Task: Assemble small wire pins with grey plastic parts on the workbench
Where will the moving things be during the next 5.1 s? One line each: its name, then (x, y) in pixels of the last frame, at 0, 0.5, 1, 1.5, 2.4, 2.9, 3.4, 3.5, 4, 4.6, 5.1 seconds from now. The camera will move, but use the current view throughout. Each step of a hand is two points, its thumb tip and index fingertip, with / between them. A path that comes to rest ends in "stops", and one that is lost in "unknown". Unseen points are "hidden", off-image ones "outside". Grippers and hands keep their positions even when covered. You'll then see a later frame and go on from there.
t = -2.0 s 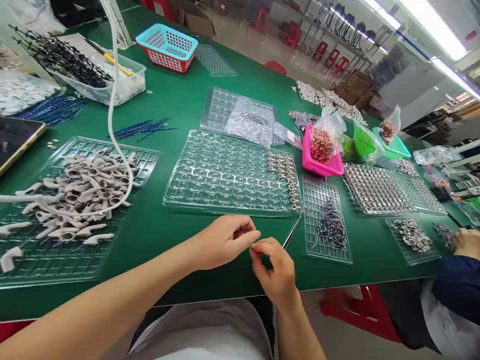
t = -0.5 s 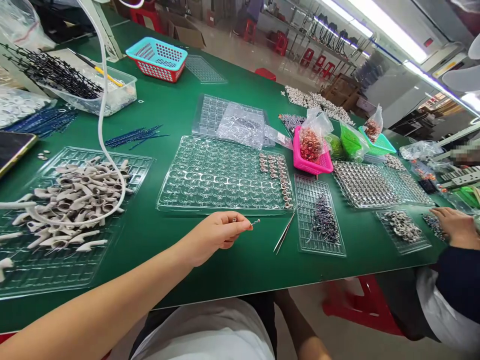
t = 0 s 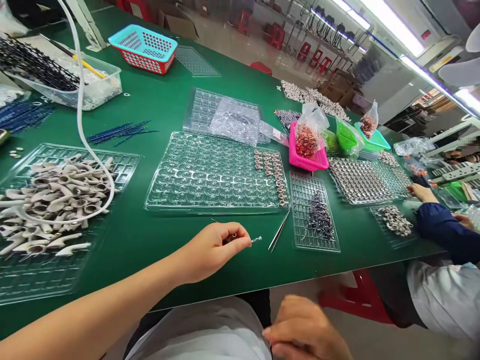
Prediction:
grey plastic earbud shell: (232, 237) (233, 239) (232, 230) (232, 228) (247, 236) (246, 237) (248, 241) (249, 241) (251, 242) (254, 245) (255, 245)
thin wire pin with metal tip: (256, 239) (253, 248) (250, 241) (253, 239) (261, 241) (260, 241) (256, 243) (256, 243) (256, 244) hidden hidden
left hand: (252, 239)/(247, 251) (254, 245)/(243, 256) (252, 238)/(240, 244) (251, 235)/(240, 240) (248, 241)/(257, 233) (248, 242)/(256, 232) (249, 242)/(255, 245) (249, 241)/(256, 243) (249, 242)/(252, 242) (250, 247)/(254, 246) (252, 249)/(256, 245)
right hand: (269, 324)/(261, 318) (258, 255)/(254, 248) (255, 248)/(252, 247) (263, 246)/(258, 246) (269, 253)/(267, 248) (267, 252)/(264, 248) (262, 252)/(259, 247) (262, 252)/(259, 247) (262, 251)/(257, 248) (261, 254)/(258, 245) (259, 252)/(258, 243)

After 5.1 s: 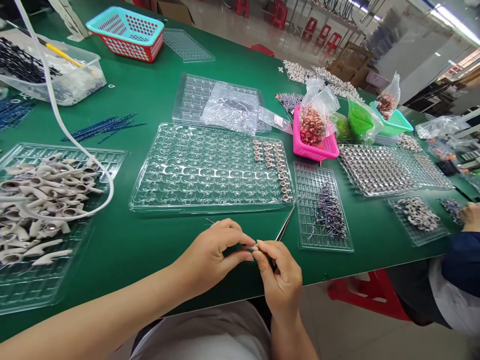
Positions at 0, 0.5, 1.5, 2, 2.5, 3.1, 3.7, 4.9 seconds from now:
grey plastic earbud shell: hidden hidden hidden hidden hidden (262, 152) (243, 195) hidden
thin wire pin with metal tip: (211, 221) (211, 221) (211, 221) (211, 221) (211, 221) (211, 221) (211, 221) (242, 252)
left hand: (249, 252)/(254, 247) (251, 254)/(257, 249) (249, 254)/(254, 250) (234, 246)/(233, 249) unknown
right hand: (259, 256)/(256, 246) (261, 256)/(257, 251) (268, 253)/(265, 259) (262, 257)/(261, 254) (260, 262)/(255, 260) (264, 257)/(256, 260) (262, 255)/(255, 245) (256, 261)/(251, 258)

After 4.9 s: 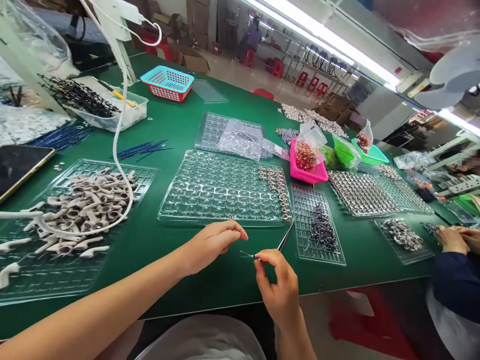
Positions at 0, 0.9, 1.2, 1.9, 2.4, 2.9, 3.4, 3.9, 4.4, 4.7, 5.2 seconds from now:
grey plastic earbud shell: hidden (240, 243) (241, 244) hidden hidden hidden (249, 242) (253, 242) (254, 244) stops
thin wire pin with metal tip: (249, 255) (257, 253) (258, 255) (255, 255) (253, 255) (264, 256) (267, 248) (266, 248) (267, 248) (267, 247) (263, 250)
left hand: (242, 235)/(245, 243) (258, 249)/(249, 259) (259, 253)/(249, 259) unknown
right hand: (261, 263)/(258, 258) (261, 262)/(262, 251) (263, 262)/(261, 256) (250, 262)/(253, 257) (256, 261)/(262, 261) (273, 260)/(270, 265) (277, 260)/(275, 258) (275, 259)/(272, 257) (275, 259)/(271, 257) (275, 258)/(271, 256) (269, 260)/(267, 256)

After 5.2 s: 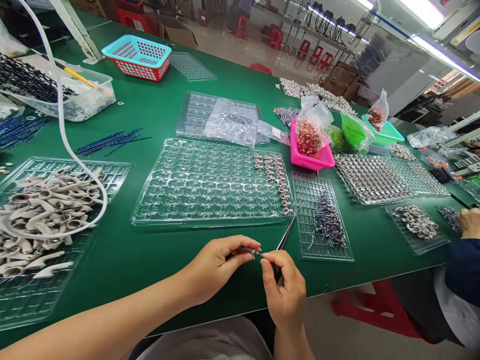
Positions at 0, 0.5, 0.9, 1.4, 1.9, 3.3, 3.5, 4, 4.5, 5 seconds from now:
grey plastic earbud shell: (248, 251) (253, 256) (252, 255) (252, 257) (252, 258) (259, 257) (260, 258) (212, 242) hidden hidden
left hand: (252, 255)/(261, 249) (249, 258)/(262, 253) (248, 257)/(261, 252) (250, 260)/(264, 250) (250, 265)/(264, 248) (252, 267)/(258, 257) (250, 259)/(254, 263) (196, 241)/(200, 243) unknown
right hand: (267, 265)/(263, 260) (264, 264)/(260, 259) (264, 265)/(258, 261) (260, 265)/(256, 257) (259, 266)/(254, 257) (270, 262)/(268, 268) (269, 262)/(267, 268) (264, 264)/(263, 259) (263, 265)/(256, 270) (311, 269)/(309, 263)

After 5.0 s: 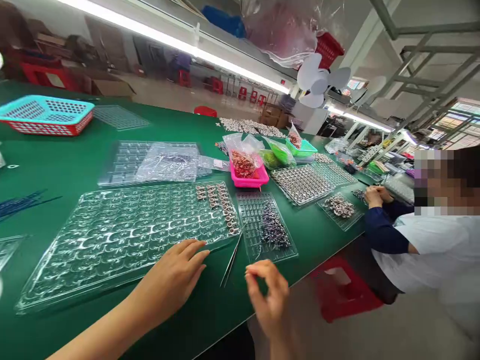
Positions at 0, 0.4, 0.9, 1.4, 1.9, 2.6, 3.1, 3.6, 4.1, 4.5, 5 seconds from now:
bunch of dark wire pins: (271, 221) (271, 221) (271, 221) (271, 221) (271, 221) (268, 220) (267, 219) (268, 217) (271, 217) (276, 211) (277, 203)
right hand: (250, 277)/(246, 272) (281, 235)/(274, 211) (288, 256)/(275, 213) (281, 252)/(272, 213) (273, 238)/(262, 209) (273, 232)/(260, 210) (271, 229)/(262, 215) (271, 226)/(263, 217) (273, 223)/(267, 220) (275, 216)/(270, 213) (275, 206)/(271, 203)

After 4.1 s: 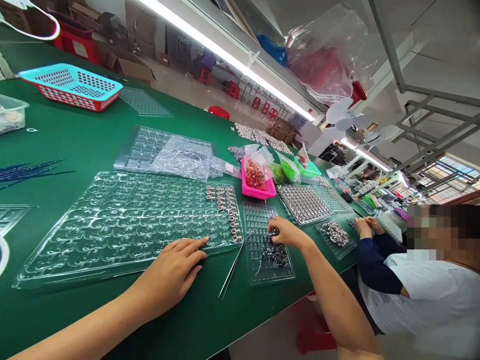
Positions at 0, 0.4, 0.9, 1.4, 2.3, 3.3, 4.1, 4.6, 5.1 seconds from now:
bunch of dark wire pins: (275, 232) (280, 227) (283, 219) (279, 218) (173, 293) (193, 297) (200, 289) (190, 280) (190, 280)
thin wire pin with metal tip: hidden hidden hidden hidden hidden (209, 312) (220, 300) (191, 311) (189, 313)
left hand: (201, 265)/(207, 259) (202, 265)/(207, 260) (201, 265)/(208, 260) (200, 263)/(208, 261) (161, 270)/(175, 265) (183, 307)/(196, 287) (191, 311)/(205, 281) (190, 311)/(186, 327) (192, 307)/(182, 325)
right hand: (275, 238)/(270, 234) (279, 232)/(274, 228) (281, 223)/(277, 219) (275, 222)/(272, 219) (181, 298)/(165, 294) (222, 314)/(214, 318) (228, 304)/(225, 298) (199, 318)/(198, 311) (196, 321)/(192, 313)

